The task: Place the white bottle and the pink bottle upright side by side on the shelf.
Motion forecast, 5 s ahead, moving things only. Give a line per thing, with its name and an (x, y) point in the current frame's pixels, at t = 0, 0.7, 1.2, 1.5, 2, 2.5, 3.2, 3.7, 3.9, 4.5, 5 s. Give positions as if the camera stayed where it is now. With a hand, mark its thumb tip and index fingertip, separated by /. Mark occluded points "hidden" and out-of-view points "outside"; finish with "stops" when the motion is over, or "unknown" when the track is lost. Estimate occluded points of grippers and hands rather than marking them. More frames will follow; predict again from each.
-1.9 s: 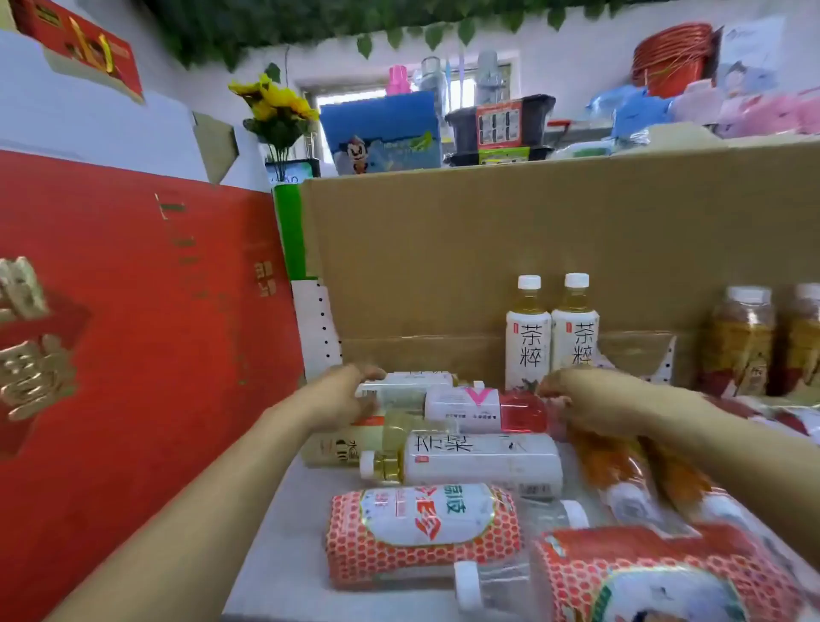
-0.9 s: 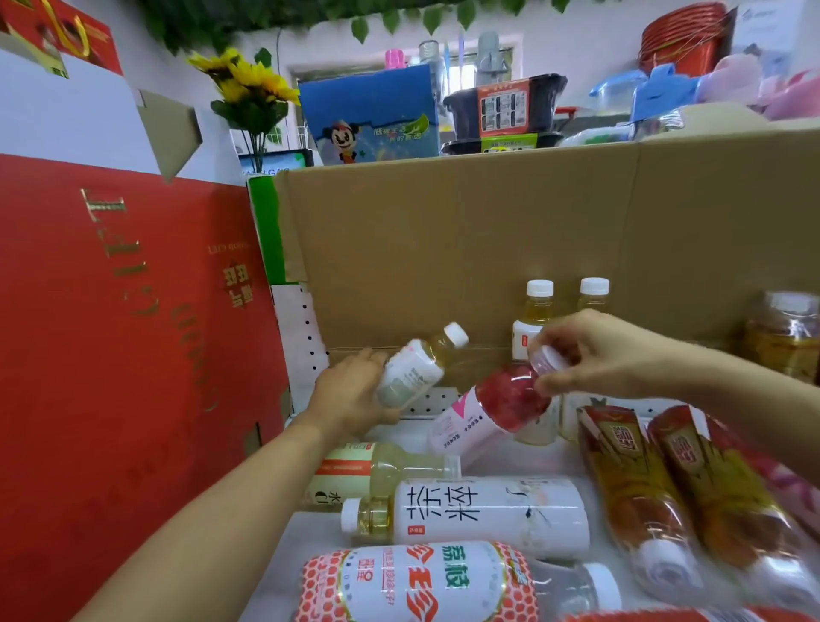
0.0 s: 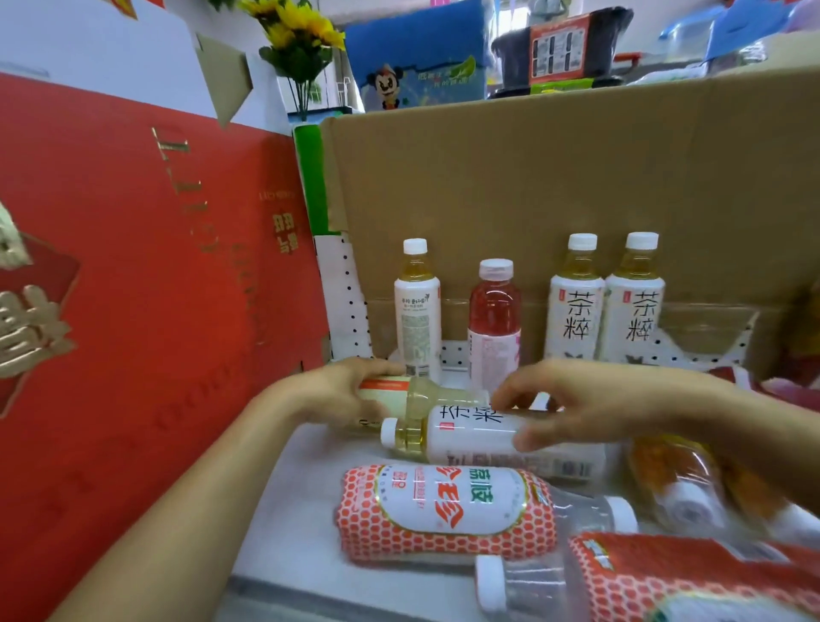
yellow C100 bottle: (407, 400) (390, 354) (395, 360) (407, 347) stops
white-label tea bottle: (493, 442) (514, 356) (500, 356) (508, 349) stops
red-patterned lychee soda bottle: (468, 513) (468, 513) (468, 513) (481, 498) (467, 448) (370, 394) (370, 408) stops
red-patterned lychee soda bottle: (666, 577) (666, 577) (666, 577) (692, 608) (664, 564) (508, 405) (488, 397) stops
amber energy drink bottle: (673, 475) (673, 475) (673, 475) (673, 475) (673, 475) (673, 475) (673, 475) (714, 425) (726, 400) (723, 365) (723, 363)
amber energy drink bottle: (769, 498) (769, 498) (769, 498) (769, 498) (769, 498) (769, 498) (769, 498) (783, 417) outside (751, 343) (770, 333)
left hand: (390, 418)/(405, 371) (428, 390)/(393, 338) (420, 397)/(372, 339) (499, 551)/(465, 448) (462, 536)/(449, 438) (423, 445)/(365, 390) (817, 593)/(709, 467) (709, 443)/(672, 402) (715, 366)/(685, 327) (761, 333)/(755, 263) (777, 328)/(737, 252)
right hand: (509, 438)/(485, 404) (505, 405)/(507, 344) (490, 407)/(508, 355) outside/(598, 539) outside/(654, 542) (483, 462)/(501, 378) (751, 502)/(760, 444) outside/(805, 436) outside (777, 274)/(744, 256) outside

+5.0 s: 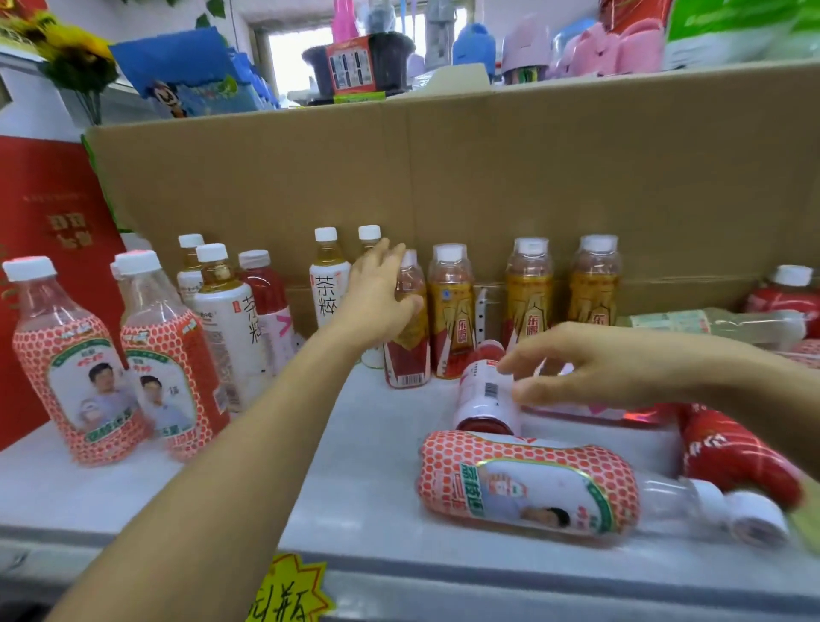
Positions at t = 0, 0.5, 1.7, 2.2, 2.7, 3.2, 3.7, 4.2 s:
red-patterned lychee soda bottle: (551, 487) (542, 466) (370, 353) stops
pink vitamin water bottle: (487, 391) (487, 391) (451, 376) stops
pink vitamin water bottle: (602, 408) (602, 408) (602, 408) (602, 408) (601, 389) (549, 344) (537, 338) (550, 332)
yellow C100 bottle: (609, 352) (609, 352) (609, 352) (609, 352) (609, 352) (612, 366) (620, 313) (618, 306)
left hand: (418, 297)/(401, 239) (528, 530)/(530, 404) (406, 396)/(367, 344) (579, 432)/(569, 342) (604, 421)/(594, 336) (595, 351)/(540, 307) (579, 346)/(512, 310) (746, 354)/(726, 291)
right hand: (504, 393)/(487, 374) (567, 531)/(536, 439) (421, 426)/(454, 364) (604, 393)/(603, 359) (676, 343)/(651, 344) (621, 393)/(598, 363) (605, 337)/(600, 299) (767, 309)/(750, 288)

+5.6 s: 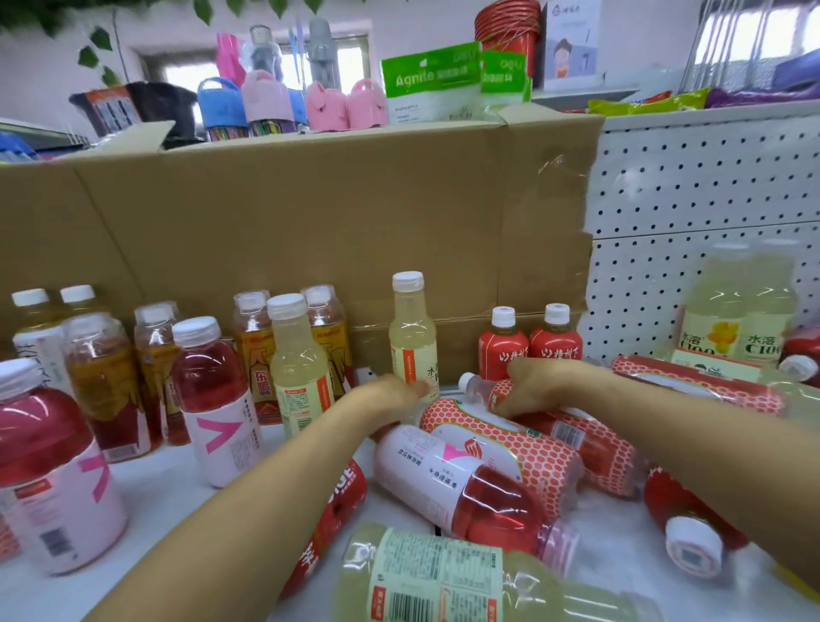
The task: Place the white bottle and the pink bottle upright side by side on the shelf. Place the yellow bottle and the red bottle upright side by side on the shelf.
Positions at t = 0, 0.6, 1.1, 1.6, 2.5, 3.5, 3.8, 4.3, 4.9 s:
red-patterned lychee soda bottle: (564, 430) (512, 343) (511, 329) stops
red-patterned lychee soda bottle: (500, 449) (510, 447) (535, 418) (566, 381) (557, 369) stops
pink vitamin water bottle: (468, 494) (468, 494) (468, 494) (504, 471) (491, 474) (382, 380) stops
small red juice bottle: (327, 519) (327, 519) (327, 519) (327, 519) (289, 514) (300, 486) stops
yellow C100 bottle: (480, 583) (480, 583) (480, 583) (480, 583) (480, 583) (481, 533) (517, 552) (458, 441) (477, 448)
small red juice bottle: (692, 513) (692, 513) (692, 513) (692, 513) (692, 513) (692, 513) (692, 513) (624, 475) (592, 495)
left hand: (427, 375)/(401, 386) (432, 394)/(410, 398) (474, 333)/(451, 309) (459, 455)/(481, 408) (293, 567)/(272, 489) (356, 479)/(346, 410) (493, 592)/(525, 486) (507, 480)/(457, 415) (559, 524)/(498, 451)
right hand: (494, 414)/(512, 399) (481, 332)/(513, 299) (499, 440)/(500, 398) (533, 415)/(543, 356) (526, 505)/(536, 446) (486, 536)/(477, 456) (541, 603)/(533, 529) (647, 487)/(586, 422) (596, 542)/(572, 457)

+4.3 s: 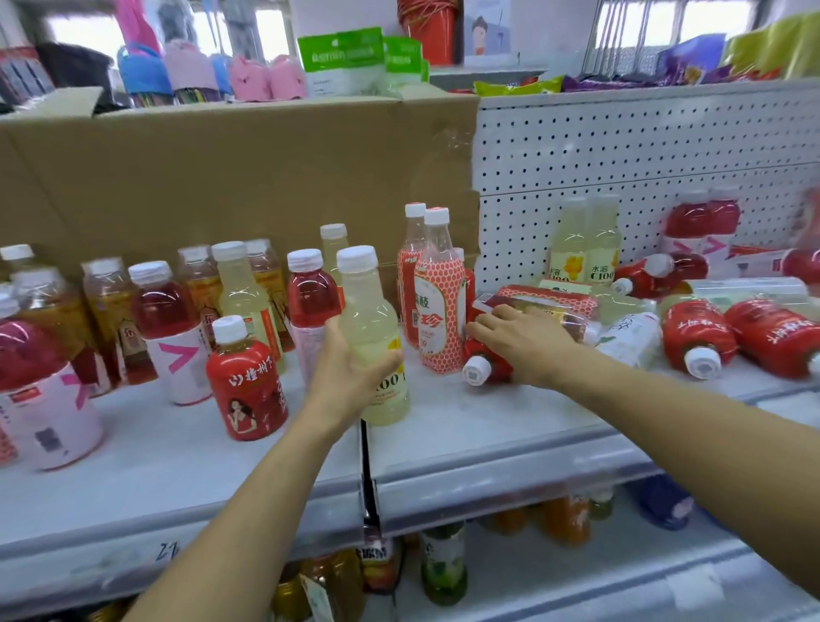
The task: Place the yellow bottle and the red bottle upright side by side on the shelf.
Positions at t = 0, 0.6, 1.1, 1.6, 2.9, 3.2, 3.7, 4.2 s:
small red juice bottle: (491, 357) (459, 358) (438, 361) stops
amber energy drink bottle: (545, 318) (545, 318) (555, 320) (541, 330) (527, 283) (529, 270) stops
red-patterned lychee soda bottle: (545, 300) (545, 300) (545, 300) (552, 299) (539, 263) (547, 244) stops
white-label tea bottle: (630, 339) (630, 339) (630, 339) (630, 339) (630, 339) (626, 320) (607, 306) (598, 277)
yellow C100 bottle: (592, 298) (592, 298) (592, 298) (592, 298) (592, 298) (580, 296) (616, 271) (583, 263)
left hand: (403, 354)/(368, 315) (428, 365)/(388, 323) (565, 335)/(559, 291) (559, 348)/(556, 303) (551, 280)/(508, 257) (636, 333)/(576, 288) (611, 334)/(573, 302) (607, 295)/(567, 269)
right hand: (504, 362)/(466, 324) (454, 377)/(447, 338) (606, 322)/(613, 310) (552, 300)/(574, 301) (550, 284)/(535, 259) (584, 318)/(578, 302) (638, 285)/(611, 255) (577, 240)/(567, 220)

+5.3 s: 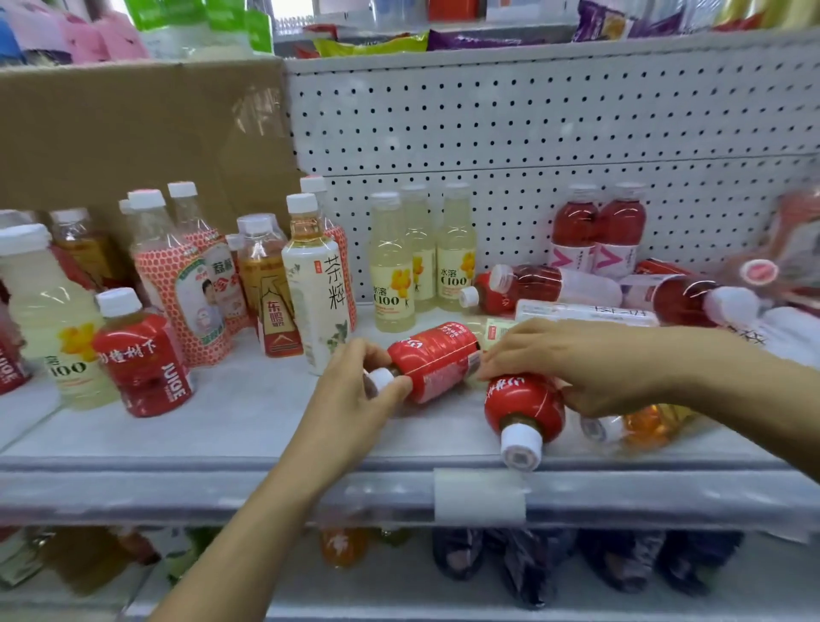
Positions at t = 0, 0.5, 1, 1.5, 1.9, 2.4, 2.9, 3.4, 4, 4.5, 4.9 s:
small red juice bottle: (429, 363) (308, 368) (312, 366) (297, 360) stops
small red juice bottle: (523, 408) (445, 364) (386, 350) (375, 346) stops
small red juice bottle: (489, 294) (489, 294) (489, 294) (489, 294) (507, 279) (493, 274) (499, 274) stops
pink vitamin water bottle: (557, 287) (557, 287) (557, 287) (557, 287) (557, 287) (554, 304) (569, 252) stops
yellow C100 bottle: (500, 333) (500, 333) (500, 333) (500, 333) (500, 333) (500, 333) (500, 333) (500, 333) (563, 316) (464, 279) (466, 250)
white-label tea bottle: (596, 315) (596, 315) (596, 315) (596, 315) (596, 315) (596, 315) (596, 315) (596, 315) (614, 338) (567, 335) (565, 292)
left hand: (408, 374)/(393, 366) (325, 309)/(323, 293) (333, 338)/(316, 273) (544, 344)/(522, 296) (494, 272)/(488, 283) (483, 250)/(477, 250) (511, 230)/(511, 221) (575, 318)/(530, 291) (535, 366)/(525, 317) (489, 321)/(451, 267) (581, 345)/(548, 257)
right hand: (554, 393)/(467, 372) (451, 418)/(418, 349) (362, 378)/(382, 321) (570, 335)/(556, 316) (584, 284)/(566, 279) (561, 323)/(533, 296) (570, 275)/(556, 237) (582, 284)/(598, 287) (633, 356)/(597, 325) (605, 365)/(573, 316) (592, 317)/(564, 281)

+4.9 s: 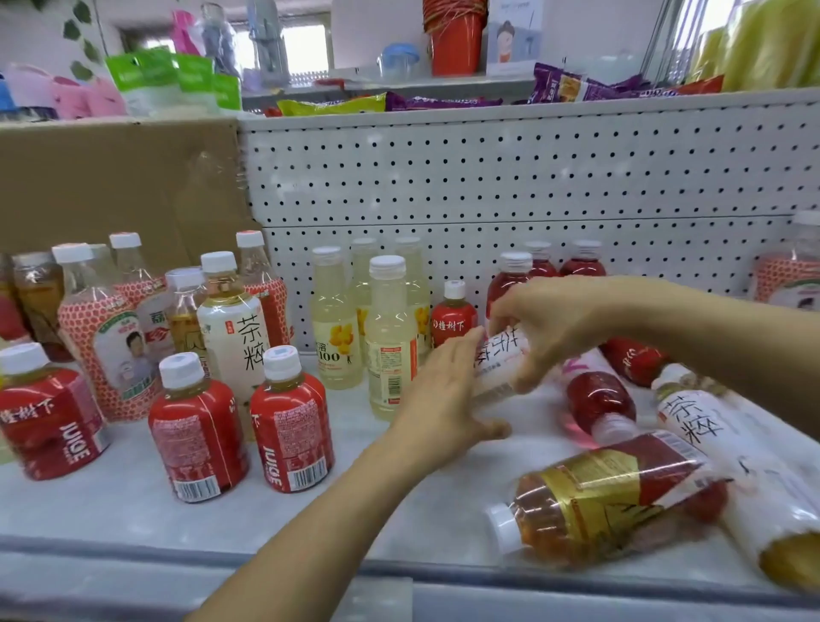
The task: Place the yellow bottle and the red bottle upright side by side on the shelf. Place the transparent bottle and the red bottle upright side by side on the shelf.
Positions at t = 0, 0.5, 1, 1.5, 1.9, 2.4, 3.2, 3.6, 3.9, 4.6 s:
white-label tea bottle: (497, 362) (468, 347) (478, 305) stops
amber energy drink bottle: (609, 500) (609, 500) (563, 425) (496, 403) (498, 377) stops
small red juice bottle: (637, 362) (637, 362) (637, 362) (637, 362) (637, 362) (641, 350) (702, 331) (737, 328) (803, 325) (803, 325)
red-patterned lychee soda bottle: (714, 345) (714, 345) (714, 345) (714, 345) (714, 345) (688, 356) (743, 295) (726, 297) (774, 270) (774, 270)
pink vitamin water bottle: (598, 398) (598, 398) (598, 398) (598, 398) (598, 398) (598, 398) (598, 398) (598, 398) (632, 385) (692, 337)
white-label tea bottle: (743, 468) (743, 468) (743, 468) (743, 468) (743, 468) (743, 468) (743, 468) (743, 468) (743, 468) (737, 441)
left hand: (512, 422)/(481, 322) (509, 367)/(461, 330) (455, 324)/(470, 315) (542, 397)/(481, 303) (694, 379)/(675, 323) (615, 368)/(598, 347) (657, 301)/(639, 288) (672, 310)/(663, 273) (622, 387)/(573, 350) (636, 291)/(617, 267)
right hand: (518, 394)/(495, 350) (592, 439)/(555, 363) (534, 467)/(530, 385) (578, 444)/(547, 378) (702, 354)/(662, 335) (668, 379)/(632, 374) (732, 244)/(758, 244) (739, 258)/(736, 236) (719, 323)/(682, 302) (717, 398)/(684, 379)

